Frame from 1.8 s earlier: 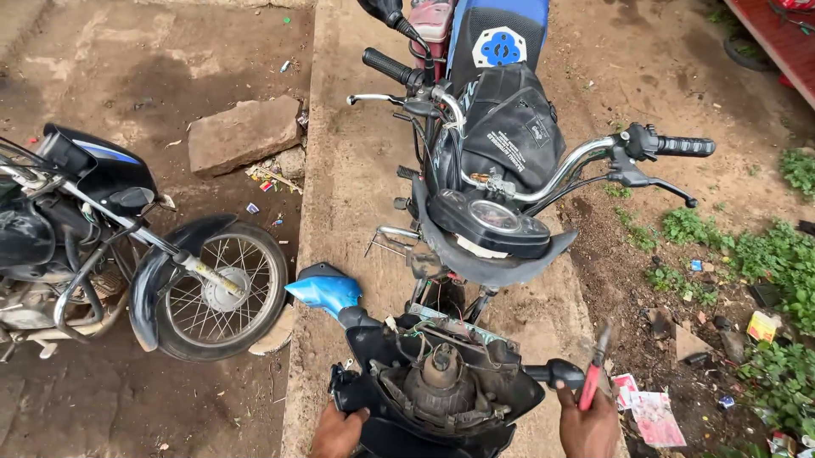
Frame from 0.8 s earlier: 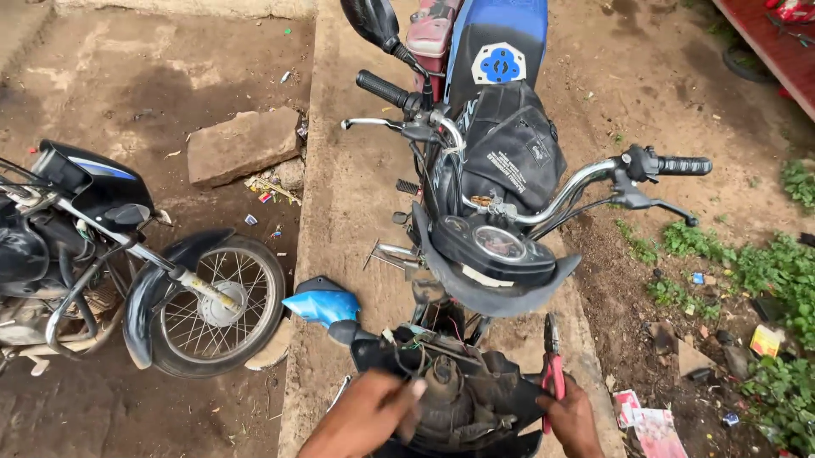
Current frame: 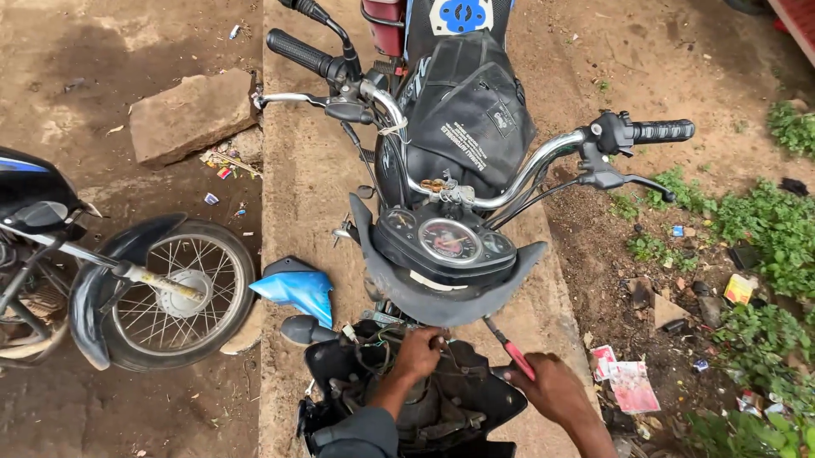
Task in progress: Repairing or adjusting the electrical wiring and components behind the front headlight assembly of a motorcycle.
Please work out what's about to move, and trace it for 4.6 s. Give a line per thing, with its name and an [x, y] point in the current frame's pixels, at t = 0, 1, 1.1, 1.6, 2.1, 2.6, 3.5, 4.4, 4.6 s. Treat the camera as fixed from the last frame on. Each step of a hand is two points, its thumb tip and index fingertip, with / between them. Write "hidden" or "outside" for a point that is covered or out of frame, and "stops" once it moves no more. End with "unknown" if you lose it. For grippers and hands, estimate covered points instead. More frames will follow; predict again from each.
red-handled pliers: [512, 350] [534, 353] [543, 356] [527, 363] [528, 373] [484, 365] [492, 354] [480, 360] [481, 360]
black headlight assembly: [414, 394] [441, 426] stops
headlight wire bundle: [430, 338] [437, 340] [439, 339] [441, 340] [449, 354] [458, 346] stops
left hand: [438, 341]/[447, 334] [445, 340]/[446, 337] [443, 341]/[445, 335] [448, 345]/[452, 343] [456, 360]/[457, 358] [461, 348]/[461, 349] stops
right hand: [507, 374]/[524, 375] [533, 366]/[531, 362] [543, 350]/[536, 364] [521, 386]/[518, 381] [530, 423]/[525, 376] [501, 395]/[494, 363] [506, 378]/[501, 364] [501, 389]/[497, 368] [504, 388]/[498, 372]

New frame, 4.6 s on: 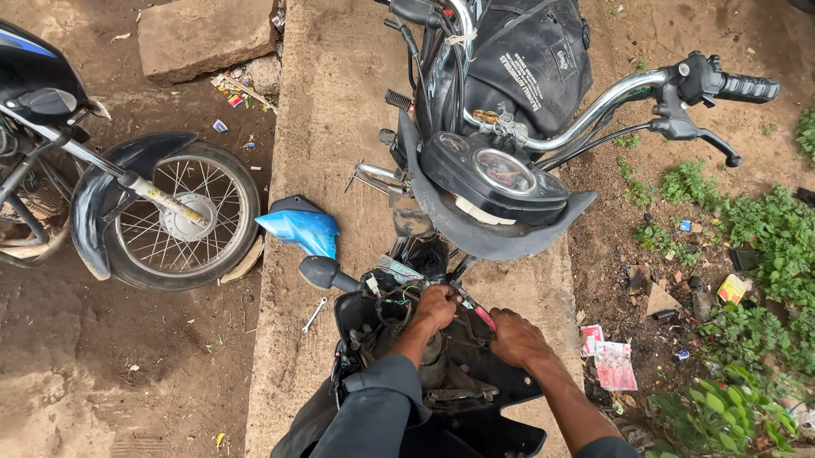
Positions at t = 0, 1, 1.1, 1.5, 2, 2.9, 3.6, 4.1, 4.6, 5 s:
red-handled pliers: [480, 312] [497, 330] [496, 330] [493, 332] [522, 305] [486, 399] [457, 371] stops
headlight wire bundle: [452, 298] [463, 310] [462, 310] [460, 313] [457, 308] [457, 302] [447, 305] [429, 291] [430, 291] [444, 298]
left hand: [461, 298]/[457, 301] [479, 317]/[464, 319] [478, 318]/[465, 320] [477, 317]/[460, 319] [452, 298]/[448, 295] [462, 299]/[460, 297] [448, 302]/[450, 295] [409, 266]/[409, 259] [407, 265]/[406, 267] [433, 296]/[435, 293]
right hand: [501, 342]/[496, 325] [507, 343]/[495, 323] [506, 343]/[496, 324] [507, 349]/[492, 326] [534, 328]/[528, 322] [507, 403]/[497, 391] [461, 341]/[456, 339] [440, 302]/[437, 297] [440, 296]/[440, 294] [445, 297]/[442, 291]

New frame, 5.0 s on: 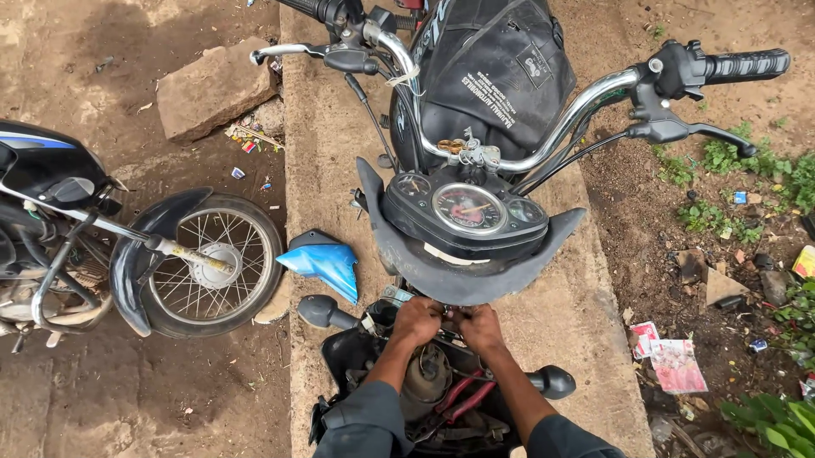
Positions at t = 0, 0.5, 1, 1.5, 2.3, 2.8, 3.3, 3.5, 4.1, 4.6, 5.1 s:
headlight wire bundle: [448, 317] [449, 319] [444, 318] [457, 328] [454, 325] [455, 330] [456, 332] [461, 334] [452, 334] stops
left hand: [436, 317]/[439, 312] [435, 318]/[444, 311] [430, 322]/[442, 316] [454, 324]/[449, 323] [442, 320]/[448, 317] [448, 319]/[448, 321] [454, 324]/[453, 323] [459, 325]/[460, 322] [422, 303]/[421, 301] [439, 305]/[442, 307] [438, 306]/[443, 313]
right hand: [448, 316]/[445, 309] [456, 318]/[455, 315] [449, 318]/[454, 311] [454, 312]/[459, 305] [455, 314]/[455, 310] [462, 320]/[454, 319] [466, 315]/[458, 318] [470, 318]/[463, 320] [490, 343]/[482, 333] [455, 332]/[453, 309] [460, 313]/[454, 299]

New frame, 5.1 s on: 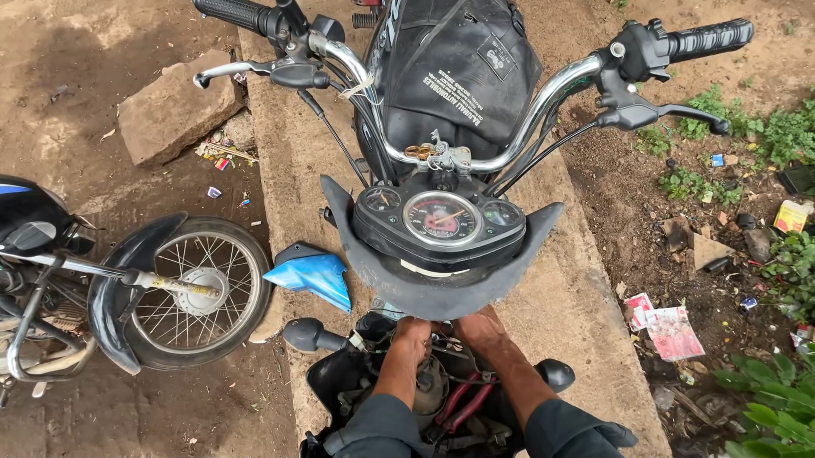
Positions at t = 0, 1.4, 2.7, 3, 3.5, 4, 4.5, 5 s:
headlight wire bundle: [442, 335] [437, 326] [439, 326] [441, 326] [438, 326] [445, 326] [446, 321] [434, 306]
left hand: [431, 308]/[436, 315] [425, 321]/[428, 312] [425, 324]/[428, 314] [428, 325]/[432, 316] [428, 329]/[432, 317] [429, 326]/[434, 317] [429, 323]/[431, 312] [429, 310]/[427, 307]
right hand: [453, 314]/[446, 300] [443, 321]/[445, 314] [446, 308]/[443, 310] [447, 323]/[445, 305] [439, 311]/[442, 303] [442, 313]/[449, 300] [457, 300]/[456, 297] [435, 291]/[436, 287]

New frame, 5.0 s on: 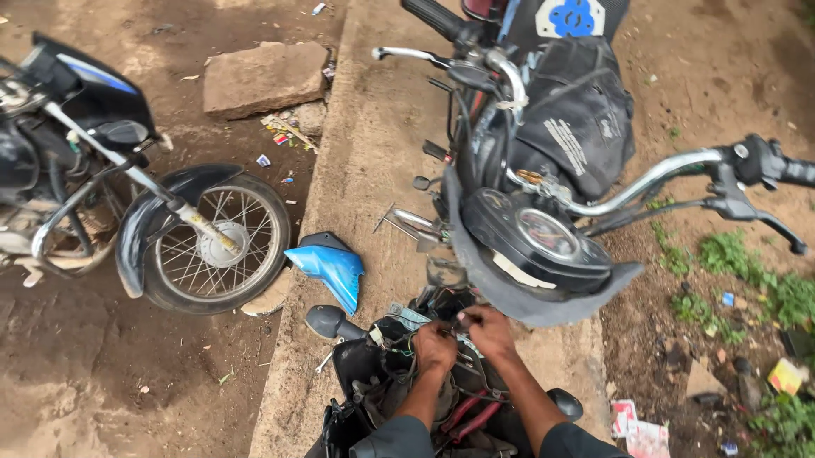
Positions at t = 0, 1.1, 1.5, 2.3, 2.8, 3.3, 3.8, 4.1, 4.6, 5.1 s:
headlight wire bundle: [457, 329] [469, 337] stops
left hand: [452, 332]/[450, 328] [464, 332]/[466, 328] [468, 338]/[469, 332] [468, 331]/[467, 331] [465, 333]/[463, 334] [465, 331]/[462, 331] [467, 334]/[464, 334] stops
right hand: [463, 316]/[463, 313] [474, 338]/[469, 327] [473, 340]/[472, 330] [475, 341]/[474, 339] [472, 340]/[471, 338] [474, 342]/[472, 338] [475, 341]/[471, 340] [475, 339]/[469, 340] [475, 347]/[469, 333] [472, 328]/[466, 348]

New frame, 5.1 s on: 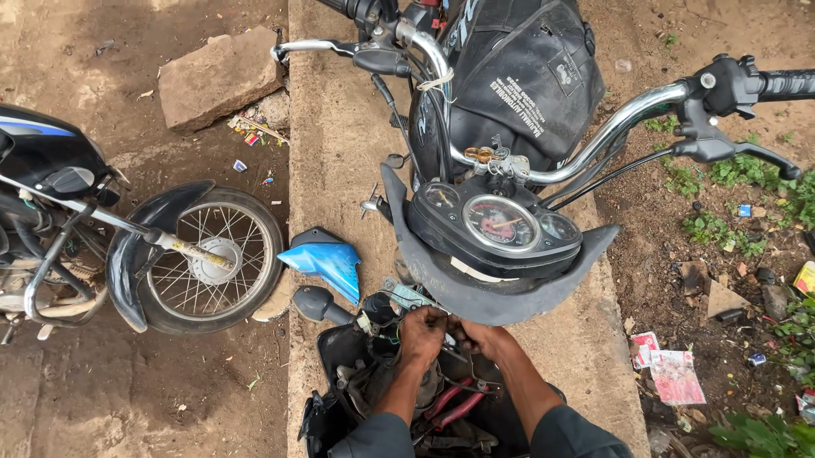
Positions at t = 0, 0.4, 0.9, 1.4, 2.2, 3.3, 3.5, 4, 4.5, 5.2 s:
right hand: [454, 309]/[451, 329] [458, 326]/[454, 312] [455, 305]/[447, 319] [454, 324]/[460, 312] [453, 324]/[462, 314] [449, 316]/[453, 312] [449, 317]/[455, 304] [448, 330]/[451, 309] [451, 322]/[452, 309] [446, 316]/[456, 311]

